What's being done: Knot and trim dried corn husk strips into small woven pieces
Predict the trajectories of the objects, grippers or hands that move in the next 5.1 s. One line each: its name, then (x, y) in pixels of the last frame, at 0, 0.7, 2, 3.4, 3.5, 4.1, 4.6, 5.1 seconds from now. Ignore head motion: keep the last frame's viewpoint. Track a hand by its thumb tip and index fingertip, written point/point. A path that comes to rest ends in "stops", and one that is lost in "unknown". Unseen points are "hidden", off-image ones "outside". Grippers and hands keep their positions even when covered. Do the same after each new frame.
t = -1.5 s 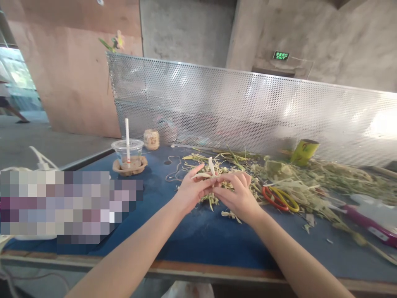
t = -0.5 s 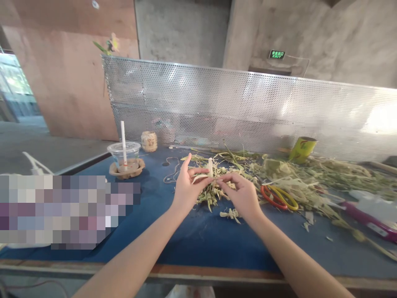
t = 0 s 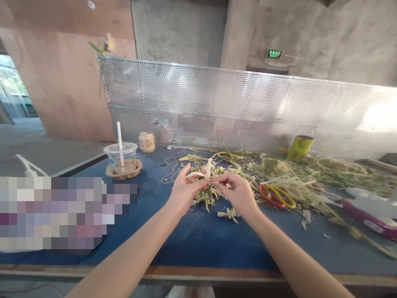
pale folded corn husk strip: (208, 173) (207, 177) (213, 182) (214, 183) (214, 188) (216, 191) (214, 192) (213, 189)
left hand: (209, 180)/(188, 164) (208, 183)/(189, 171) (219, 185)/(196, 161) (216, 185)/(196, 163) (217, 186)/(196, 163) (218, 191)/(200, 171) (216, 192)/(200, 170) (217, 195)/(201, 165)
right hand: (215, 184)/(214, 184) (219, 189)/(208, 188) (216, 181)/(224, 189) (218, 186)/(211, 177) (219, 186)/(212, 183) (225, 187)/(213, 189) (221, 192)/(214, 193) (219, 190)/(222, 189)

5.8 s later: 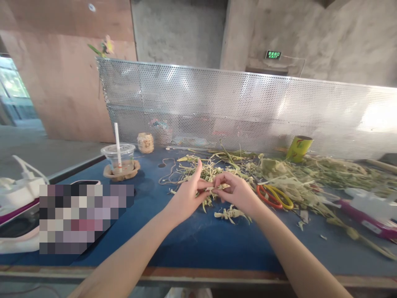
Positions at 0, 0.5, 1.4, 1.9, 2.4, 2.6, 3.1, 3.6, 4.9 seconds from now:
pale folded corn husk strip: (211, 190) (211, 188) (213, 188) (214, 185) (215, 183) (214, 182) stops
left hand: (213, 192)/(202, 159) (211, 189)/(195, 160) (211, 190)/(202, 158) (210, 187)/(191, 152) (210, 185)/(187, 151) (210, 184)/(184, 149) (209, 184)/(182, 150) (212, 186)/(191, 154) (209, 177)/(188, 149)
right hand: (215, 191)/(218, 188) (214, 192)/(218, 192) (213, 192)/(208, 180) (213, 189)/(210, 176) (214, 188)/(212, 175) (213, 189)/(210, 173) (213, 186)/(210, 179) (214, 185)/(214, 174) (215, 189)/(221, 157)

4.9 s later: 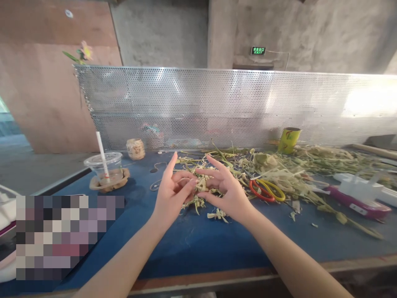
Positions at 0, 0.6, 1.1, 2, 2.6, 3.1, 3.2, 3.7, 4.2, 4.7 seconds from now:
pale folded corn husk strip: (198, 184) (200, 187) (203, 189) (200, 184) (198, 184) (197, 180) (191, 176) (197, 180) (199, 183) (202, 185)
left hand: (195, 180)/(173, 153) (196, 181)/(181, 153) (205, 192)/(185, 157) (202, 188)/(186, 158) (194, 181)/(174, 156) (192, 179)/(180, 156) (189, 176)/(177, 155) (196, 180)/(184, 158) (197, 182)/(186, 158) (200, 186)/(177, 156)
right hand: (202, 192)/(206, 158) (203, 183)/(208, 191) (202, 186)/(208, 199) (201, 187)/(208, 196) (203, 183)/(209, 194) (229, 163)/(216, 189) (243, 163)/(225, 198) (261, 182)/(238, 227) (247, 186)/(226, 214) (199, 190)/(195, 184)

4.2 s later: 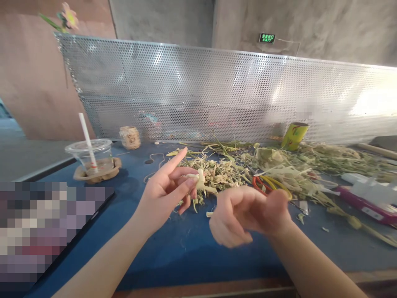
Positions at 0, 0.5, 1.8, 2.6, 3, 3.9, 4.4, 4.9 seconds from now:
pale folded corn husk strip: (199, 178) (203, 181) (201, 185) (198, 185) (197, 194) (206, 190) (200, 185) (196, 183)
left hand: (198, 177)/(185, 148) (201, 182)/(173, 145) (201, 193)/(179, 156) (204, 189)/(178, 151) (209, 200)/(186, 154) (207, 196)/(200, 158) (202, 188)/(187, 154) (186, 170)/(170, 149)
right hand: (272, 189)/(237, 223) (200, 188)/(194, 179) (204, 175)/(204, 180) (201, 183)/(201, 179) (204, 191)/(218, 201) (212, 190)/(221, 197) (205, 191)/(215, 204) (214, 182)/(224, 196)

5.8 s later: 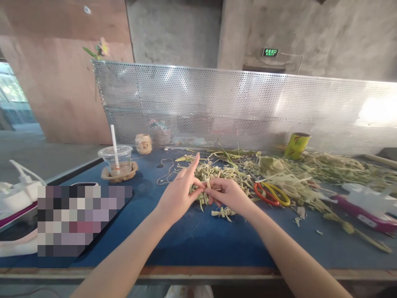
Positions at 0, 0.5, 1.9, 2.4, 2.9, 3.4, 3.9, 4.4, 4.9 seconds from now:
left hand: (203, 188)/(196, 155) (205, 187)/(189, 156) (211, 192)/(197, 160) (212, 192)/(205, 167) (211, 194)/(198, 161) (210, 193)/(196, 161) (203, 180)/(190, 159) (207, 185)/(185, 157) (202, 180)/(181, 155)
right hand: (205, 191)/(205, 195) (208, 186)/(210, 185) (211, 185)/(207, 184) (211, 185)/(207, 186) (209, 185)/(210, 190) (213, 195)/(224, 203) (213, 190)/(225, 203) (203, 196)/(202, 189) (202, 194)/(204, 192)

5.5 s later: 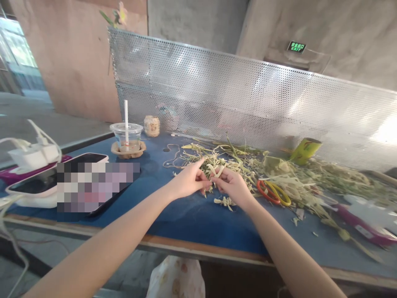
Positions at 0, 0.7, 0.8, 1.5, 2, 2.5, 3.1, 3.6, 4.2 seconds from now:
pale folded corn husk strip: (216, 173) (213, 168) (213, 169) (212, 172) (211, 170) (210, 165) (213, 174) (218, 173) (219, 176)
left hand: (212, 184)/(207, 159) (218, 177)/(201, 146) (218, 176)/(202, 146) (220, 175)/(211, 156) (217, 174)/(206, 152) (213, 168)/(203, 147) (214, 184)/(205, 147) (215, 171)/(201, 145) (216, 172)/(198, 137)
right hand: (211, 179)/(213, 179) (217, 171)/(212, 180) (218, 172)/(214, 178) (220, 169)/(215, 174) (218, 177)/(224, 188) (222, 173)/(228, 186) (220, 180)/(230, 189) (211, 183)/(211, 181) (210, 181)/(207, 194)

